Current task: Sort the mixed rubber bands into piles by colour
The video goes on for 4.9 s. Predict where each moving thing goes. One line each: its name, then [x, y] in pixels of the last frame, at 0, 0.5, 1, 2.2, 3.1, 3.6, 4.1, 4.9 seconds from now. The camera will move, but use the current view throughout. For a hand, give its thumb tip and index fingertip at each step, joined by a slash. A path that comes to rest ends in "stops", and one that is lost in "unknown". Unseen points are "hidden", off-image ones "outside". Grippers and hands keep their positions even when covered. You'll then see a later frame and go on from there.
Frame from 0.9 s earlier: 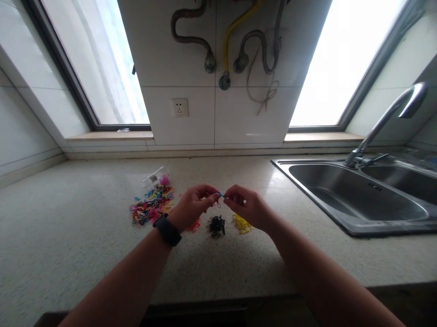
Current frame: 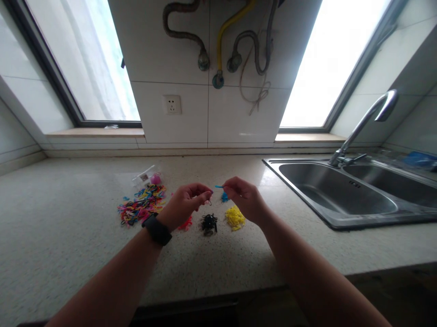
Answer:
blue rubber band: [218, 186] [223, 184] [229, 194] hidden hidden hidden hidden hidden
black rubber band: hidden hidden hidden [212, 196] [213, 194] [221, 184] [226, 181] [236, 173]
blue rubber band: hidden hidden hidden [211, 188] [211, 186] [206, 181] stops
left hand: [211, 194]/[212, 195] [210, 193]/[211, 194] [210, 194]/[210, 196] [213, 189]/[212, 191] [213, 189]/[211, 190] [207, 184]/[207, 183] stops
right hand: [225, 189]/[225, 191] [229, 186]/[228, 188] [232, 194]/[232, 195] [213, 203]/[216, 200] [217, 197]/[219, 199] [225, 187]/[226, 188] [229, 184]/[231, 185] [238, 176]/[239, 178]

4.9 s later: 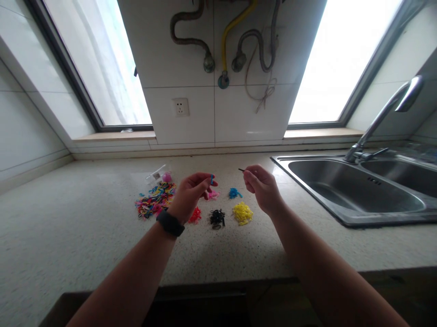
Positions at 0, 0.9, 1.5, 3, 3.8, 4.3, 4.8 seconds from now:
blue rubber band: [212, 177] [206, 179] [210, 182] [237, 193] hidden hidden hidden
left hand: [212, 180]/[214, 178] [207, 182]/[207, 180] [210, 187]/[210, 185] [237, 195]/[234, 193] [169, 170]/[171, 170] [160, 207]/[163, 201] [161, 205]/[162, 204]
right hand: [244, 172]/[245, 175] [224, 203]/[224, 202] [237, 187]/[236, 188] [247, 179]/[246, 181] [243, 184]/[241, 185] [240, 187]/[240, 189] [238, 190]/[239, 192]

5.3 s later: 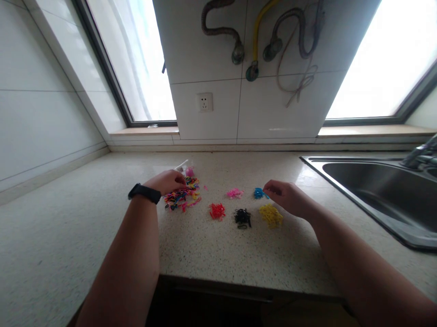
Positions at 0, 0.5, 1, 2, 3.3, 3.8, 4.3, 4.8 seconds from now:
blue rubber band: hidden hidden hidden [217, 175] [254, 183] [269, 177] stops
tangle of pink and red rubber bands: hidden hidden [188, 172] [213, 175] [235, 185] stops
left hand: [186, 188]/[185, 189] [187, 183]/[187, 184] [190, 176]/[189, 175] [214, 170]/[212, 168] [237, 182]/[234, 180] stops
right hand: [265, 192]/[266, 195] [265, 193]/[266, 195] [265, 192]/[265, 195] [259, 193]/[259, 196] [255, 188]/[255, 191] [269, 180]/[265, 184] [268, 183]/[265, 185] [271, 183]/[270, 184]

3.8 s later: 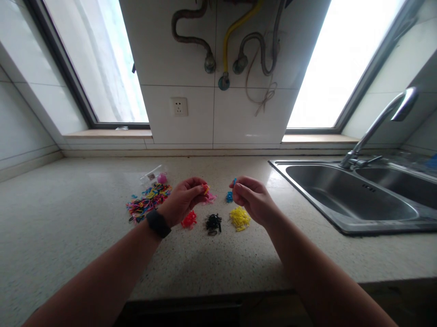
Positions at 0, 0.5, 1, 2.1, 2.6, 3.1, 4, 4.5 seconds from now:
blue rubber band: [234, 181] [233, 183] [235, 180] [231, 190] [232, 187] [233, 196] hidden hidden
right hand: [234, 185]/[231, 188] [233, 187]/[232, 189] [236, 187]/[236, 188] [232, 194]/[238, 192] [235, 190]/[237, 191] [234, 194]/[236, 195] [213, 195]/[218, 195] [213, 198]/[214, 184]

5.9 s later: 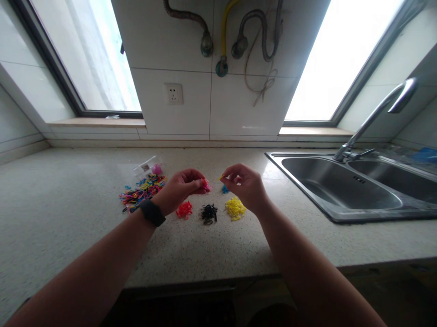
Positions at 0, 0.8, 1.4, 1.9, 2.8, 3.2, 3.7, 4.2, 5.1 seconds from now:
yellow rubber band: [222, 177] [228, 176] [228, 180] [224, 181] [235, 199] hidden hidden hidden hidden
tangle of pink and red rubber bands: [204, 183] [203, 183] [204, 183] [204, 183] [206, 186] [207, 187] [210, 186] [212, 186] [214, 186]
left hand: [206, 183]/[204, 181] [206, 183]/[203, 180] [205, 183]/[203, 181] [205, 183]/[204, 181] [206, 185]/[204, 183] [207, 186]/[206, 184] [210, 186]/[209, 185] [209, 183]/[209, 183] [211, 184]/[211, 187]
right hand: [222, 180]/[225, 178] [226, 180]/[229, 180] [228, 182]/[228, 182] [226, 183]/[229, 179] [237, 196]/[236, 196] [233, 200]/[232, 200] [211, 191]/[213, 188] [214, 185]/[216, 186] [215, 185]/[219, 185]

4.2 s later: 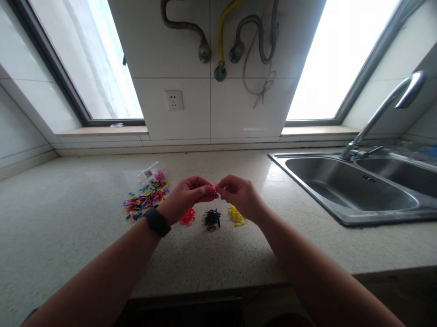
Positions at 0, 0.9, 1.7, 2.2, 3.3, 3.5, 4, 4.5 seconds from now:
tangle of pink and red rubber bands: [214, 191] [215, 192] [217, 191] [218, 190] [218, 189] [219, 188] [224, 184] [224, 187]
right hand: [216, 190]/[219, 190] [217, 190]/[221, 190] [221, 191]/[223, 190] [222, 191]/[224, 189] [220, 192]/[224, 188] [222, 190]/[227, 187] [226, 186]/[230, 183] [226, 188]/[230, 185]

